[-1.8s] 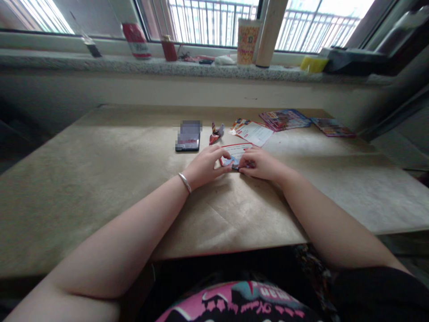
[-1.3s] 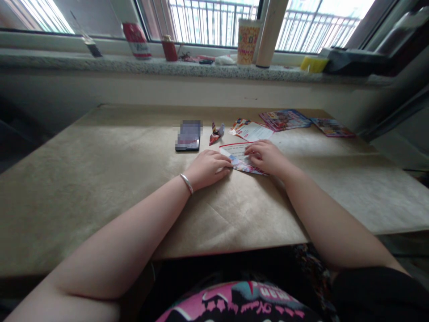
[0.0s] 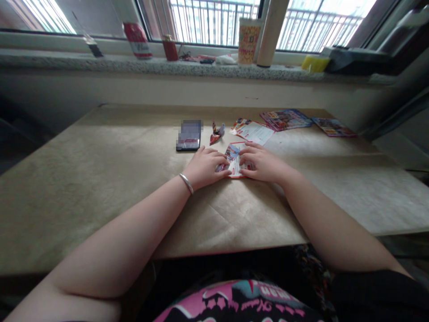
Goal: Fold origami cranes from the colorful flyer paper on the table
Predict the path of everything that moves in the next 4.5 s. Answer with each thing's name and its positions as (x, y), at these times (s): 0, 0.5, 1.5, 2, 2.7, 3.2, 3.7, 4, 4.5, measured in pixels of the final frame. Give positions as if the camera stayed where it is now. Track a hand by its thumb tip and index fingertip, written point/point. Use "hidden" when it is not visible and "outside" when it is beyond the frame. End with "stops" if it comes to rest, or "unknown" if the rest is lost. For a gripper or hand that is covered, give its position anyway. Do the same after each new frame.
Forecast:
colorful flyer paper square: (235, 161) (234, 159) (238, 155) (241, 157) (244, 158) (245, 158) (246, 157) (241, 159) (242, 157)
left hand: (231, 172)/(228, 168) (228, 169)/(226, 160) (229, 175)/(233, 165) (229, 179)/(235, 165) (229, 178)/(236, 165) (231, 178)/(237, 166) (233, 178)/(238, 164) (233, 180)/(240, 164) (230, 175)/(234, 168)
right hand: (240, 172)/(240, 168) (240, 178)/(234, 163) (245, 166)/(244, 168) (247, 156)/(250, 162) (249, 157)/(253, 161) (250, 157)/(254, 159) (252, 154)/(252, 154) (242, 160)/(243, 160) (245, 159)/(245, 160)

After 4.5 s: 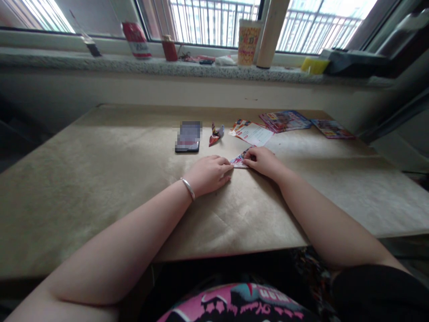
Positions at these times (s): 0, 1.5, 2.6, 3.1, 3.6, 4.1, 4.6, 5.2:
left hand: (229, 178)/(233, 170) (230, 175)/(229, 168) (227, 169)/(228, 169) (225, 168)/(224, 170) (227, 170)/(232, 165) (229, 171)/(230, 170) (229, 171)/(227, 170) (223, 165)/(218, 169)

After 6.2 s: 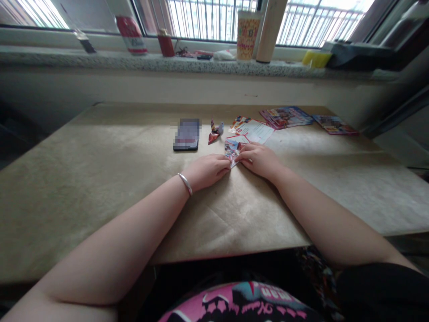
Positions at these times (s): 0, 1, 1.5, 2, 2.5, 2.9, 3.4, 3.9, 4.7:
left hand: (228, 170)/(230, 173) (230, 169)/(234, 170) (230, 171)/(233, 172) (229, 172)/(233, 172) (229, 171)/(233, 173) (228, 171)/(233, 173) (229, 172)/(232, 172) (226, 169)/(227, 166) (226, 166)/(225, 165)
right hand: (240, 160)/(235, 162) (233, 161)/(237, 161) (240, 165)/(234, 168) (250, 156)/(245, 156) (260, 150)/(256, 150) (252, 152)/(247, 153) (260, 148)/(257, 148) (245, 157)/(242, 157) (239, 164)/(238, 166)

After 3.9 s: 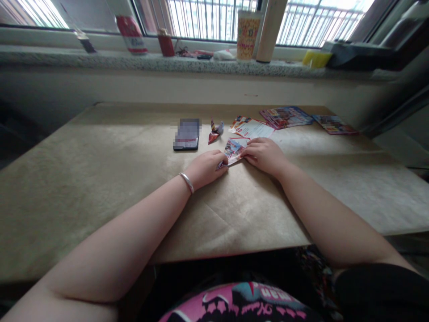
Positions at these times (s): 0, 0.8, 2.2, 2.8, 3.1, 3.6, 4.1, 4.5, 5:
colorful flyer paper square: (235, 151) (233, 157) (247, 153) (234, 158) (234, 157) (235, 156) (234, 156) stops
left hand: (226, 168)/(227, 166) (226, 165)/(224, 165) (218, 163)/(214, 164) (227, 167)/(225, 167) (225, 168)/(223, 169) (222, 170)/(222, 170) (219, 170)/(218, 170) (220, 170)/(219, 170) (223, 176)/(222, 176)
right hand: (245, 157)/(241, 157) (239, 164)/(238, 166) (258, 156)/(257, 158) (241, 168)/(239, 169) (243, 170)/(242, 171) (249, 167)/(249, 168) (251, 163)/(250, 162) (248, 165)/(246, 166) (247, 163)/(248, 162)

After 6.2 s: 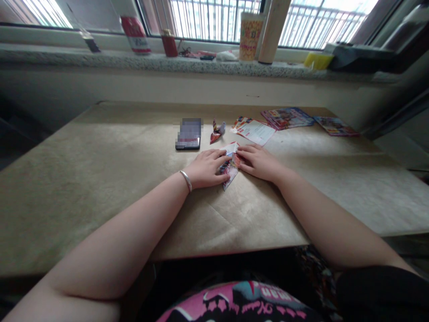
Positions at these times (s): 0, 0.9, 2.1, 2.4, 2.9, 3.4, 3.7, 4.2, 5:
colorful flyer paper square: (231, 163) (235, 162) (235, 165) (233, 164) (232, 163) (232, 163) (232, 162) (231, 162) (231, 154)
left hand: (230, 177)/(231, 159) (232, 179)/(229, 154) (228, 161)/(224, 135) (223, 154)/(217, 133) (221, 162)/(231, 160) (232, 175)/(236, 164) (225, 172)/(227, 162) (209, 164)/(214, 163) (216, 166)/(216, 163)
right hand: (238, 166)/(234, 155) (250, 148)/(252, 160) (242, 171)/(237, 158) (242, 171)/(237, 157) (242, 169)/(238, 154) (242, 167)/(237, 160) (244, 167)/(238, 160) (249, 172)/(241, 163) (252, 161)/(245, 164)

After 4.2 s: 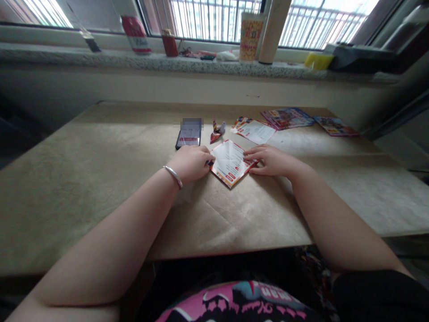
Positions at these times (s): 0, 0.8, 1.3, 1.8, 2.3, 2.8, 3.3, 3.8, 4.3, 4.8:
colorful flyer paper square: (231, 162) (231, 153) (231, 150) (231, 152) (233, 154) (233, 154) (232, 152) (232, 149) (229, 149) (228, 150)
left hand: (209, 164)/(213, 163) (216, 165)/(216, 163) (217, 156)/(216, 138) (217, 156)/(221, 147) (233, 178)/(235, 159) (232, 176)/(234, 158) (225, 163)/(224, 132) (220, 159)/(228, 158) (231, 178)/(235, 169) (230, 168)/(224, 173)
right hand: (249, 172)/(241, 163) (252, 161)/(245, 164) (245, 158)/(246, 154) (242, 158)/(246, 149) (248, 158)/(245, 152) (256, 159)/(248, 153) (248, 158)/(247, 159) (249, 162)/(249, 164) (247, 165)/(244, 167) (247, 167)/(244, 169)

